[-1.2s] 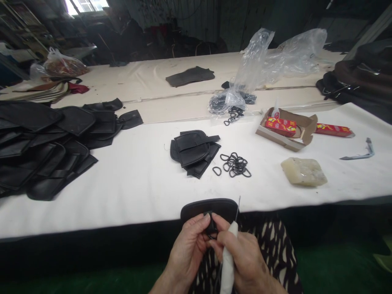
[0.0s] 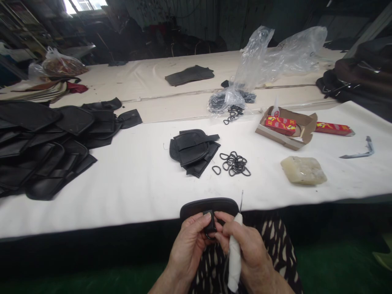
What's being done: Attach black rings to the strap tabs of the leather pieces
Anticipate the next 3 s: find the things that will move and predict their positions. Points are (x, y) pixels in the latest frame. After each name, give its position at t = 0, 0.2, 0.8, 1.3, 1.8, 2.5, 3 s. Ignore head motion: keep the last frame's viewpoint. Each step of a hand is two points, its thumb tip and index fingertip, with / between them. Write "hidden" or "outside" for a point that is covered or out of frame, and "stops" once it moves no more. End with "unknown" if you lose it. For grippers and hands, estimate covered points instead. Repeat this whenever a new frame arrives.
white needle-tip glue applicator: (235, 250) (239, 242) (239, 243) (233, 251) (241, 239) (241, 232) (240, 242)
right hand: (221, 236)/(219, 241) (223, 227)/(226, 235) (220, 230)/(225, 238) (218, 238)/(216, 241) (222, 225)/(226, 233) (223, 218)/(229, 226) (222, 229)/(224, 234)

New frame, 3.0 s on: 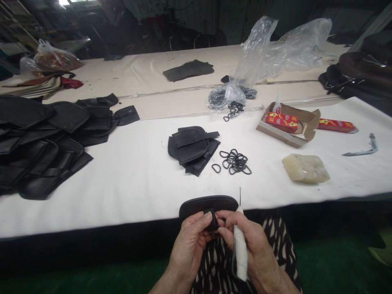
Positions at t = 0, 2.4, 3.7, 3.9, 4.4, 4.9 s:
black leather piece with strap tab: (208, 208) hidden (214, 200) (214, 201) (214, 199) (215, 202)
white needle-tip glue applicator: (241, 243) (375, 197) (279, 218) (275, 218) (267, 216) (272, 228)
right hand: (221, 230)/(224, 235) (339, 173)/(336, 185) (254, 200)/(253, 217) (251, 200)/(250, 217) (243, 204)/(244, 216) (244, 215)/(249, 225)

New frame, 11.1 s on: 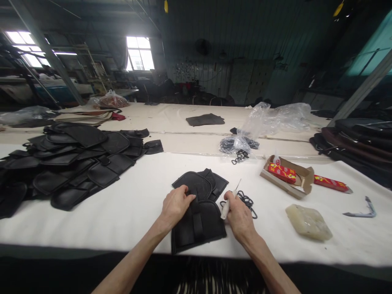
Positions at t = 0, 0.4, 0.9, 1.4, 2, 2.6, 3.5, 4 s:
black leather piece with strap tab: (197, 224) (200, 224) (200, 224) (203, 227) (214, 249) stops
white needle-tip glue applicator: (227, 207) (226, 205) (225, 205) (230, 215) (240, 227) (236, 233) (238, 239) (240, 237)
black D-ring: (223, 204) (223, 204) (224, 206) (225, 207) (233, 220) (229, 215) (229, 218) (229, 222)
left hand: (193, 196)/(191, 195) (197, 197)/(191, 190) (195, 197)/(193, 188) (201, 199)/(203, 202) (226, 221)/(230, 231) (227, 221)/(231, 232) (225, 223)/(231, 233) (225, 224)/(230, 231)
right hand: (233, 210)/(224, 202) (234, 210)/(224, 202) (232, 207)/(222, 200) (233, 213)/(225, 210) (240, 219)/(234, 217) (235, 220)/(230, 223) (233, 227)/(233, 235) (238, 221)/(232, 221)

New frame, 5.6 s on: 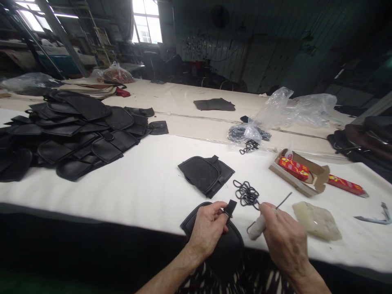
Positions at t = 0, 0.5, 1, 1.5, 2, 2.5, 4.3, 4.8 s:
black leather piece with strap tab: (214, 236) (215, 236) (214, 236) (214, 235) (215, 236) (213, 220) (217, 234) (218, 236)
white needle-tip glue applicator: (260, 225) (272, 228) (276, 229) (246, 229) (250, 224) (247, 214) (244, 255) (244, 257)
left hand: (227, 215)/(232, 209) (229, 214)/(233, 211) (228, 216)/(233, 213) (227, 218)/(236, 214) (226, 216)/(226, 205) (218, 211)/(231, 232) (227, 236)/(232, 248) (231, 241)/(233, 250)
right hand: (269, 214)/(258, 210) (275, 227)/(263, 223) (258, 216)/(265, 223) (233, 219)/(238, 225) (235, 211)/(243, 216) (233, 208)/(239, 214) (234, 242)/(236, 244) (234, 243)/(237, 247)

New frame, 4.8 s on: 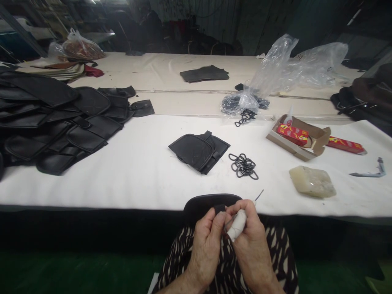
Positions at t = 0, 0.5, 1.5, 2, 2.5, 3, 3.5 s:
black leather piece with strap tab: (212, 208) (212, 209) (227, 210) (227, 209) (226, 205) (224, 200) (225, 197)
white needle-tip glue applicator: (238, 224) (237, 225) (265, 213) (266, 214) (267, 210) (264, 210) (262, 212)
black D-ring: hidden hidden (221, 237) (222, 233) (221, 226) (224, 216) (225, 214)
left hand: (224, 211)/(227, 218) (222, 208)/(229, 226) (223, 211)/(229, 222) (225, 209)/(232, 219) (224, 203)/(231, 213) (226, 195)/(234, 207) (230, 194)/(232, 202)
right hand: (228, 213)/(231, 216) (224, 217)/(229, 219) (245, 197)/(252, 199) (247, 198)/(254, 200) (248, 193)/(256, 196) (249, 195)/(253, 199) (249, 197)/(252, 201)

